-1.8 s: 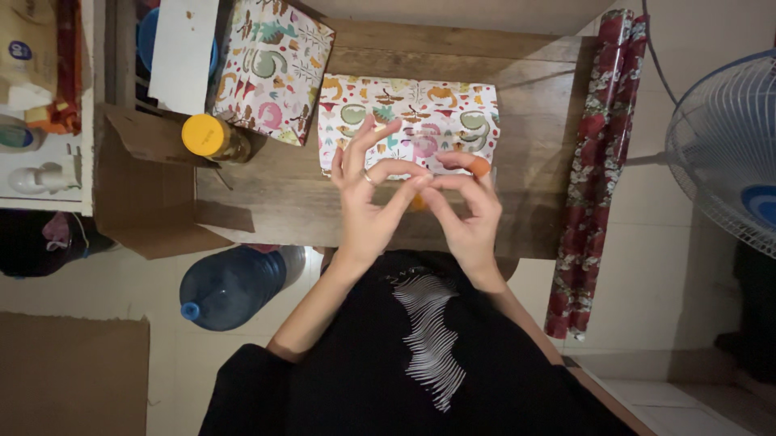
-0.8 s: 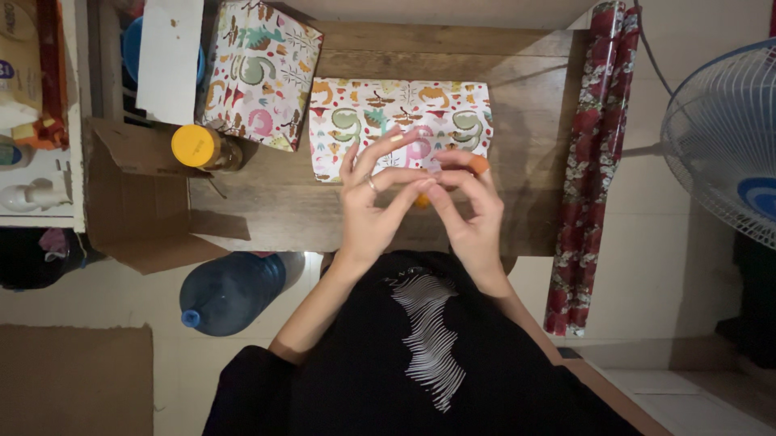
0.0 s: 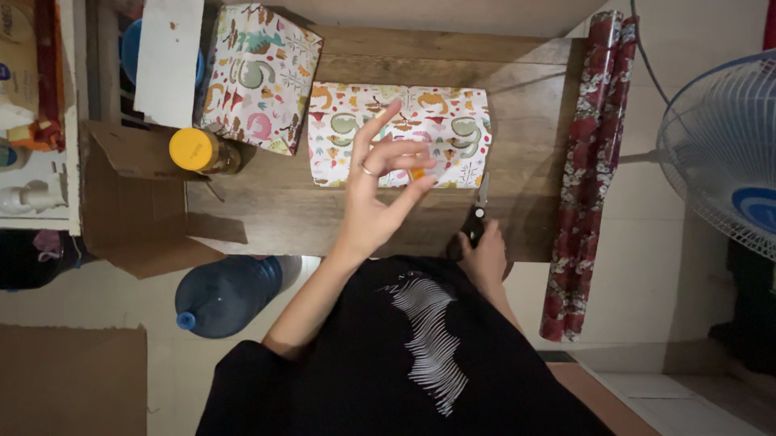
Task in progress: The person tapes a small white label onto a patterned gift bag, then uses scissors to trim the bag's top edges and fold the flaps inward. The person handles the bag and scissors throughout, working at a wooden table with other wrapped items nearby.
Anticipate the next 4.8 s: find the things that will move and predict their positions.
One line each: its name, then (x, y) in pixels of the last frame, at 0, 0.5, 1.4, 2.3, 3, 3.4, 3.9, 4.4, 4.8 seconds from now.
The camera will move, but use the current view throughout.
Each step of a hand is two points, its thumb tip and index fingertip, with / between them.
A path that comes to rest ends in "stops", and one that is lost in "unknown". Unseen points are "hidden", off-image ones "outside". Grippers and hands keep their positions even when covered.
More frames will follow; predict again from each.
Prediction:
black-handled scissors: (478, 218) (532, 204) (532, 204) (483, 211) (470, 170) (399, 160) (391, 161) (403, 161) (408, 160)
small yellow tape roll: (417, 174) (427, 196) (433, 167) (400, 143) (366, 155) (351, 174) (350, 181) stops
blue and white electric fan: (725, 155) outside outside (712, 143) stops
left hand: (429, 177)/(420, 148) (419, 181)/(411, 157) (417, 159)/(414, 136) (404, 149)/(398, 120) (354, 155)/(376, 114) (339, 171)/(365, 133) (335, 177)/(367, 141) (336, 178)/(367, 138) (357, 170)/(371, 126)
right hand: (461, 235)/(484, 223) (696, 94)/(736, 65) (717, 110)/(759, 77) (465, 241)/(488, 227) (486, 228)/(505, 172) (456, 212)/(450, 156) (446, 213)/(440, 155) (446, 206)/(446, 161) (447, 208)/(443, 156)

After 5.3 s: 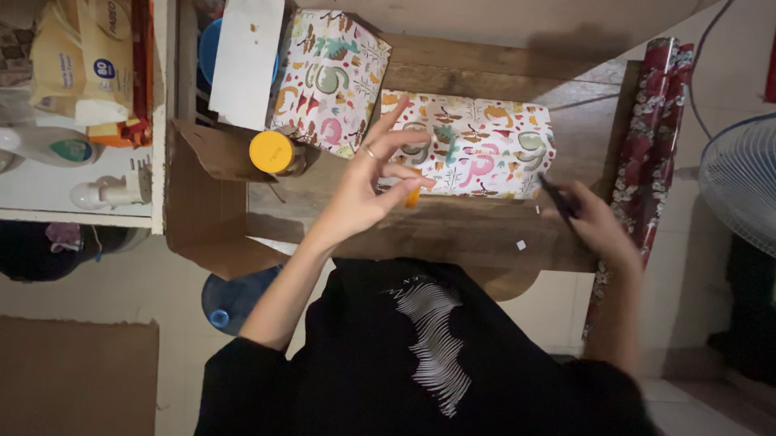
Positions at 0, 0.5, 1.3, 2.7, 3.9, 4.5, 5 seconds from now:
dinosaur-print paper gift bag with an open end: (467, 145) (467, 145) (467, 145) (487, 139) (534, 113) (569, 102) (596, 108)
black-handled scissors: (558, 200) (541, 218) (563, 220) stops
small yellow tape roll: (412, 196) (412, 184) (444, 214) (565, 172) hidden hidden hidden
left hand: (412, 181)/(427, 140) (399, 193)/(405, 141) (432, 224)/(428, 171) (438, 155)/(437, 116) (470, 126)/(395, 27) (475, 127)/(431, 36) (480, 111)/(558, 99)
right hand: (541, 215)/(551, 189) (523, 228)/(553, 222) (447, 229)/(448, 219) (528, 174)/(529, 165) (545, 149)/(549, 138) (530, 177)/(538, 148) (540, 139)/(559, 100)

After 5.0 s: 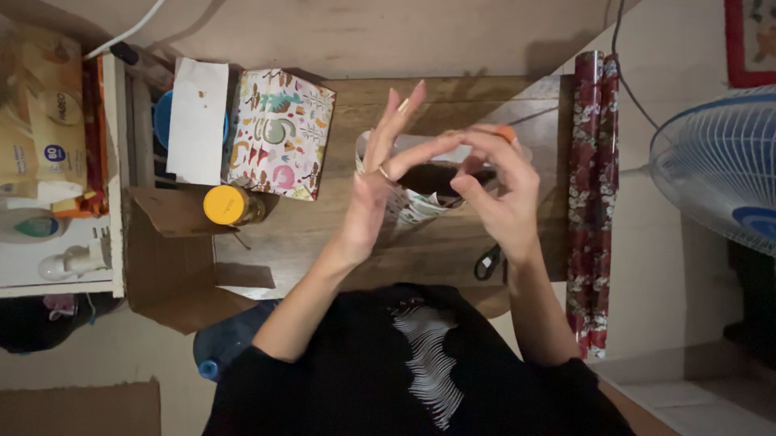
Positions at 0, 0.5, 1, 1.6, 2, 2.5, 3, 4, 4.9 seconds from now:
dinosaur-print paper gift bag with an open end: (424, 182) (424, 182) (444, 171) (450, 181) (433, 175) (429, 160) (429, 170) (439, 151) (433, 177)
left hand: (355, 180)/(446, 148) (453, 185)/(441, 132) (445, 216)/(428, 210) (442, 217)/(432, 171) (404, 192)/(338, 98) (401, 158)/(355, 88) (400, 114)/(348, 81) (402, 152)/(356, 59) (408, 186)/(407, 99)
right hand: (453, 178)/(460, 142) (471, 169)/(471, 162) (463, 217)/(496, 163) (463, 216)/(481, 189) (461, 209)/(507, 175) (479, 170)/(540, 119) (484, 132)/(482, 129) (489, 160)/(520, 88) (466, 188)/(485, 119)

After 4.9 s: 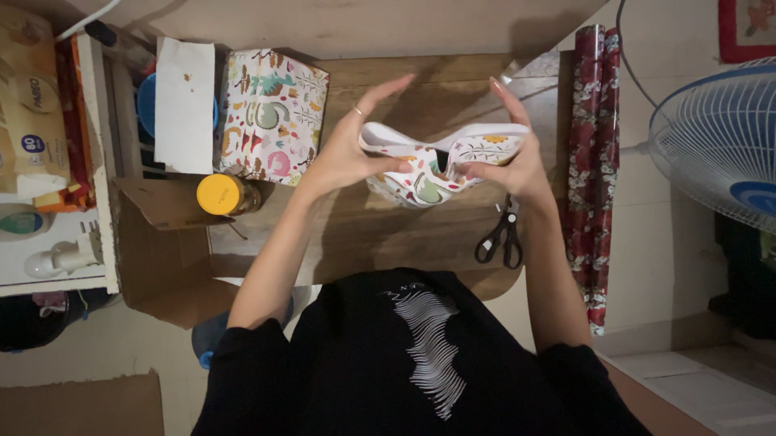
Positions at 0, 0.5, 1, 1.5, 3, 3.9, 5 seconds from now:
dinosaur-print paper gift bag with an open end: (439, 163) (439, 163) (438, 152) (439, 152) (434, 140) (422, 146) (429, 136)
left hand: (409, 173)/(406, 79) (409, 173)/(408, 84) (411, 161)/(403, 76) (414, 160)/(409, 75) (412, 151)/(385, 102) (403, 159)/(381, 110) (379, 143)/(313, 101)
right hand: (468, 173)/(487, 99) (466, 172)/(489, 95) (485, 169)/(506, 103) (515, 212)/(537, 160) (264, 202)/(266, 207) (279, 225)/(302, 240) (441, 162)/(462, 165)

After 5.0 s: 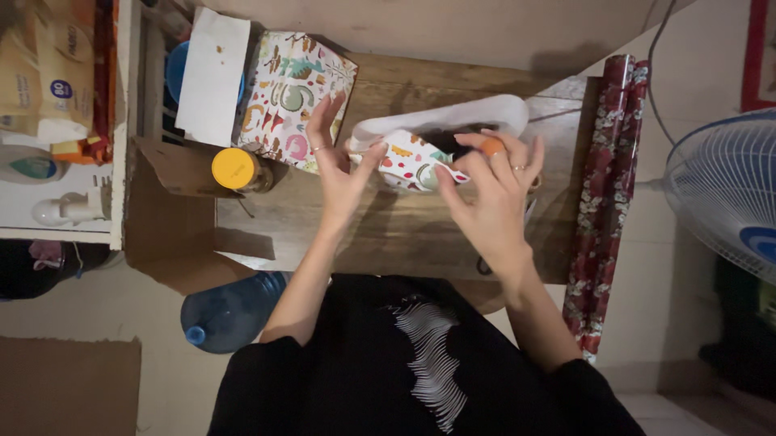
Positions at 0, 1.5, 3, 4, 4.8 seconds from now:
dinosaur-print paper gift bag with an open end: (430, 145) (446, 142) (444, 155) (428, 157) (405, 154)
left hand: (382, 146)/(324, 96) (392, 146)/(343, 81) (413, 155)/(359, 73) (458, 224)/(461, 229) (446, 214)/(450, 212)
right hand: (439, 172)/(459, 177) (442, 165)/(513, 152) (496, 153)/(513, 123) (488, 209)/(478, 213) (476, 175)/(475, 181)

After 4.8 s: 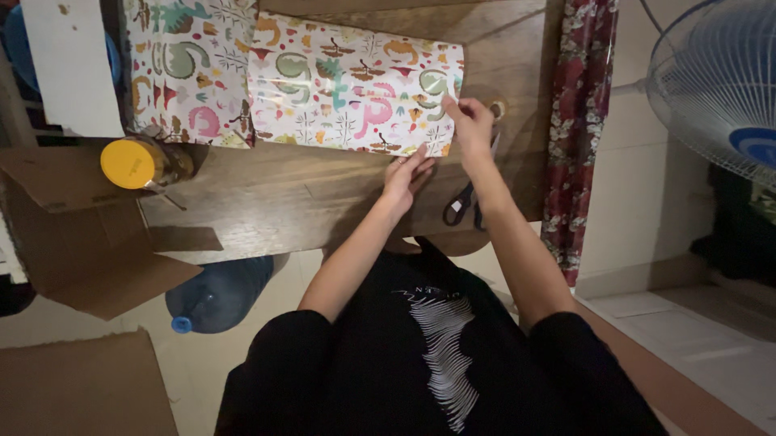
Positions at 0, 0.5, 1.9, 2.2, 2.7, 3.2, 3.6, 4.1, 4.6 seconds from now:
dinosaur-print paper gift bag with an open end: (356, 87) (358, 90) (362, 71) (366, 71) (372, 67) (370, 66) (369, 64) (374, 64) (377, 70)
black-handled scissors: (467, 197) (467, 197) (495, 176) (501, 178) (459, 201) (471, 171) (473, 170) (474, 166) (480, 163)
left hand: (420, 150)/(425, 146) (406, 135)/(411, 132) (422, 142)/(417, 132) (430, 141)/(427, 134) (440, 137)/(437, 133) (439, 138)/(436, 135) (438, 139)/(433, 135) (439, 139)/(437, 136) (441, 143)/(438, 141)
right hand: (445, 97)/(446, 104) (440, 134)/(445, 132) (459, 212)/(490, 195) (464, 208)/(490, 185) (426, 205)/(431, 198) (435, 185)/(434, 187) (435, 186)/(434, 187) (436, 181)/(434, 185) (439, 177)/(439, 177)

